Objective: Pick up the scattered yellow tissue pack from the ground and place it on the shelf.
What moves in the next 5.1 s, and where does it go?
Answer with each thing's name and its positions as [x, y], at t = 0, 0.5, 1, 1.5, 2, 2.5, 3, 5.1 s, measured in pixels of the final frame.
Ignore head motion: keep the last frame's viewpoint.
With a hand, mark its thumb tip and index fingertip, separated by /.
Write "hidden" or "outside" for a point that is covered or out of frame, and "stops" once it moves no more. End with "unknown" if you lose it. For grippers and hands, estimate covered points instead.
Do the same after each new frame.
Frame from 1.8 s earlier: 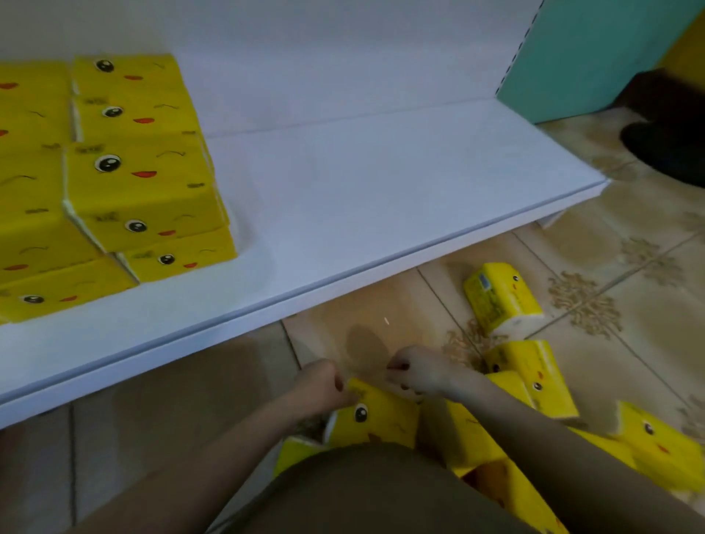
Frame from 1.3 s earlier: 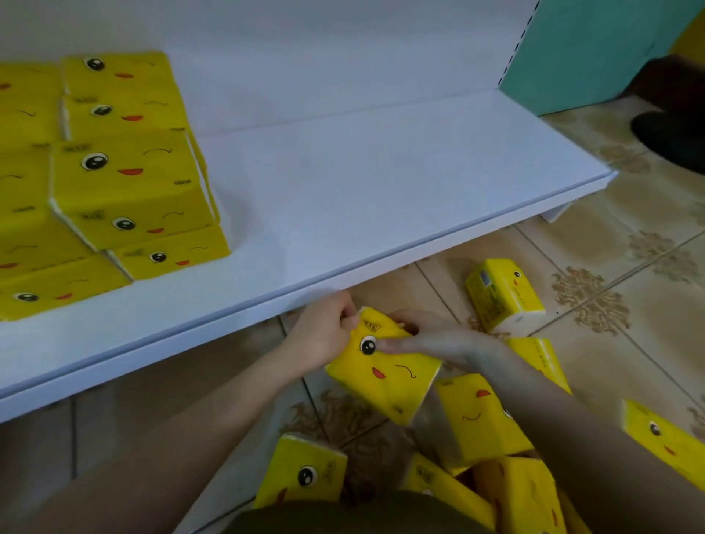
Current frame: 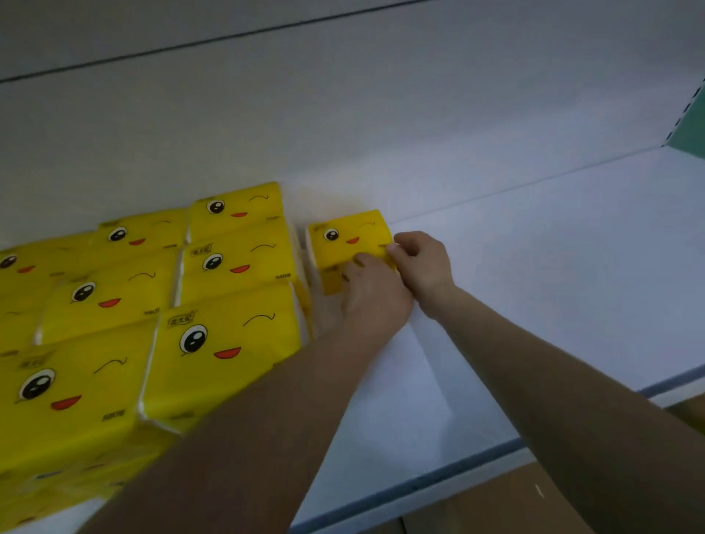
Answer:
yellow tissue pack: [350, 248] [338, 238] [344, 249] stops
yellow tissue pack: outside outside outside outside outside outside [548, 385] [333, 207]
left hand: [387, 275]/[370, 255] [365, 262]/[340, 251] [625, 349]/[630, 335] outside outside outside/[684, 393] [526, 328]/[530, 332] [410, 272]/[417, 263]
right hand: [390, 249]/[384, 251] [393, 246]/[375, 240] [652, 353]/[646, 358] outside outside outside outside/[644, 343] [447, 253]/[437, 257]

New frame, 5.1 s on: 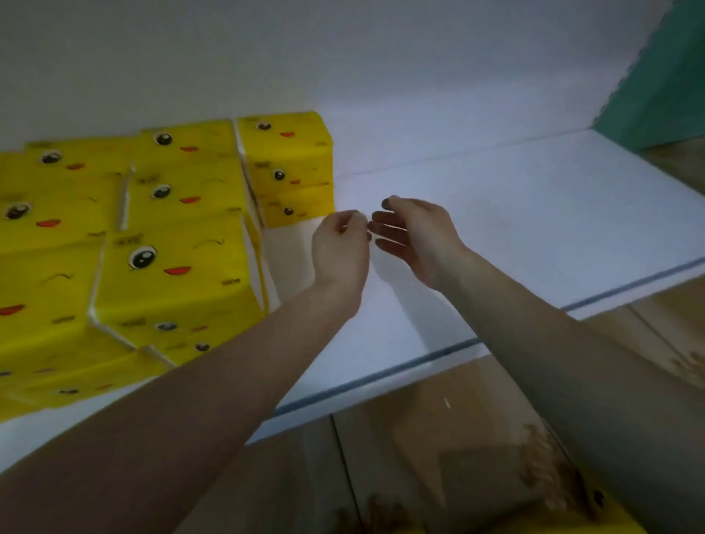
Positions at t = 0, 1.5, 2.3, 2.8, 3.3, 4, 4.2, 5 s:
yellow tissue pack: hidden [591, 362] [338, 246] [303, 223] [310, 234] stops
yellow tissue pack: hidden outside hidden hidden hidden outside outside [614, 468]
left hand: [353, 215]/[361, 208] [588, 364]/[561, 371] [351, 253]/[359, 267] [324, 257]/[325, 258] [355, 263]/[362, 253] outside outside/[510, 533] [562, 388]/[553, 395]
right hand: [387, 201]/[379, 205] [682, 417]/[636, 405] [369, 226]/[371, 236] [351, 203]/[341, 227] [389, 228]/[375, 242] [618, 531]/outside [600, 532]/[584, 533] [589, 419]/[602, 381]

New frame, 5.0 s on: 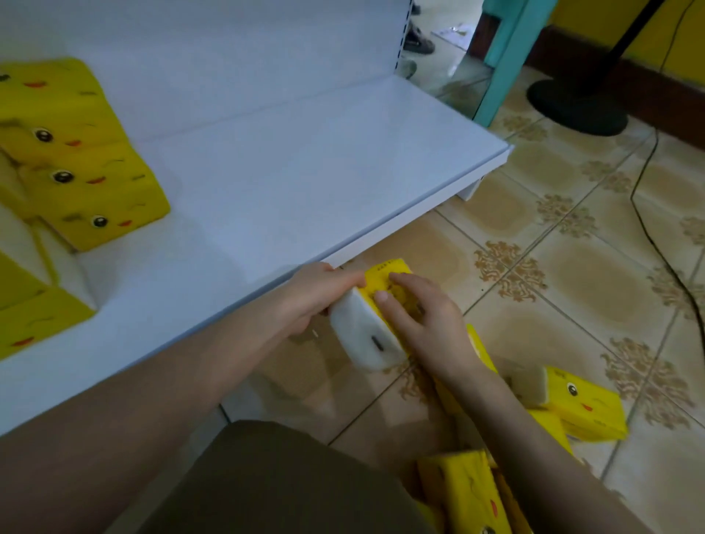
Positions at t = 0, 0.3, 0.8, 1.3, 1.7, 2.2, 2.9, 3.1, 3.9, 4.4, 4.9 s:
yellow tissue pack: [374, 314] [377, 322] [385, 287] [339, 311] [278, 236] [105, 136] [87, 150] stops
yellow tissue pack: [478, 352] [478, 352] [478, 352] [478, 352] hidden hidden hidden hidden [475, 363] [459, 313] [437, 296]
left hand: [364, 279]/[356, 286] [374, 279]/[374, 293] [357, 259]/[358, 269] [328, 263]/[319, 251] [245, 222]/[247, 257] [77, 167]/[74, 177] [57, 181]/[78, 192] [125, 195]/[137, 190] [451, 339]/[453, 343] [438, 301]/[418, 314] [409, 297]/[408, 272]
right hand: [377, 293]/[390, 265] [352, 310]/[379, 269] [430, 259]/[394, 264] [336, 259]/[330, 258] [306, 217]/[298, 220] [134, 122]/[131, 143] [137, 136]/[132, 143] [182, 149]/[175, 171] [490, 345]/[499, 344] [457, 320]/[460, 323] [472, 273]/[455, 276]

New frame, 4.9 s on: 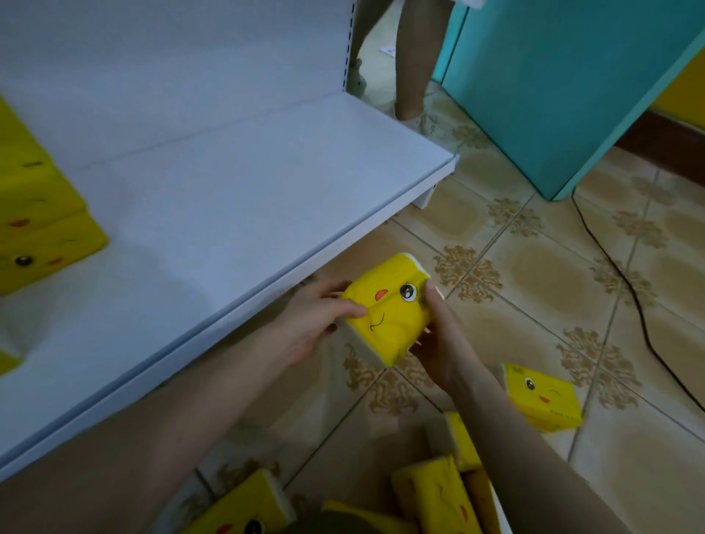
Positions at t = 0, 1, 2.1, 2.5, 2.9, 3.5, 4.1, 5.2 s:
yellow tissue pack: [388, 308] [226, 249] [38, 272] [74, 290] stops
yellow tissue pack: [242, 509] [242, 509] [242, 509] [242, 509] [246, 521] [299, 380] [286, 307] [25, 238]
left hand: [364, 311]/[363, 286] [182, 232]/[163, 251] [54, 306]/[44, 305] [136, 374]/[145, 380] [207, 526]/[201, 519] [289, 374]/[274, 371] [242, 281]/[218, 281] outside/[28, 307]
right hand: [423, 282]/[409, 286] [267, 253]/[273, 255] [110, 238]/[97, 241] [189, 273]/[182, 277] [254, 440]/[269, 457] [322, 310]/[313, 321] [308, 321]/[311, 310] [86, 197]/[89, 197]

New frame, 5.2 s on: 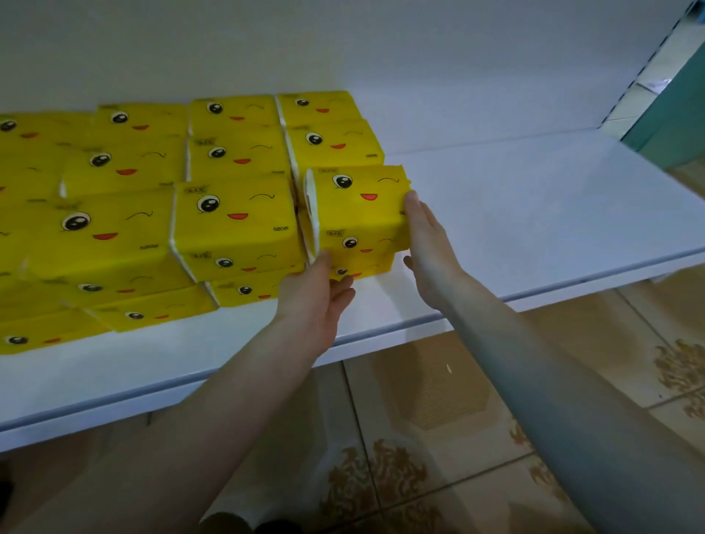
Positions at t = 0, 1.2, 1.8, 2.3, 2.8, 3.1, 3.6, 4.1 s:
yellow tissue pack: outside outside outside outside outside [690, 450] [533, 285] [454, 248]
left hand: [333, 249]/[333, 256] [371, 267]/[366, 272] [665, 460]/[638, 455] outside outside [704, 412]/[694, 415] [527, 260]/[497, 267] [439, 256]/[420, 257]
right hand: [411, 191]/[397, 188] [450, 209]/[420, 218] outside outside outside outside [608, 298]/[597, 296] [505, 242]/[497, 245]

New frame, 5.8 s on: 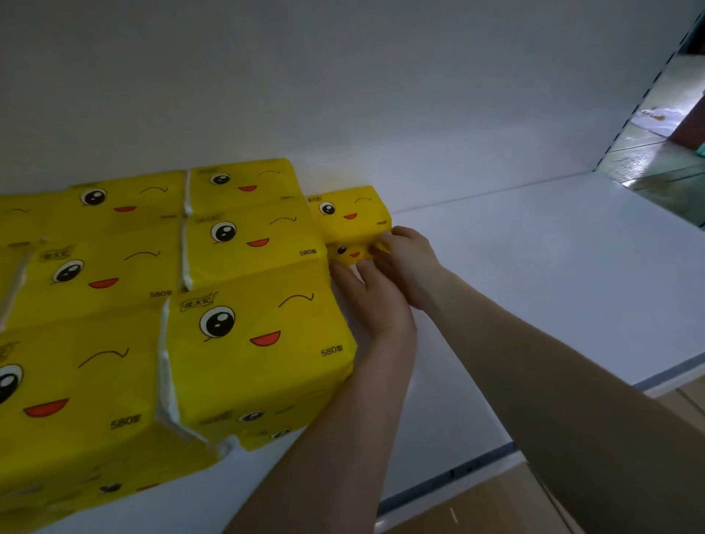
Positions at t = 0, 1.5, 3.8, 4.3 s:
yellow tissue pack: [350, 222] hidden hidden [357, 251]
yellow tissue pack: hidden outside [350, 185] [354, 188]
left hand: [363, 252]/[340, 250] outside unknown
right hand: [382, 244]/[382, 242] outside [395, 176]/[375, 191] [466, 211]/[438, 228]

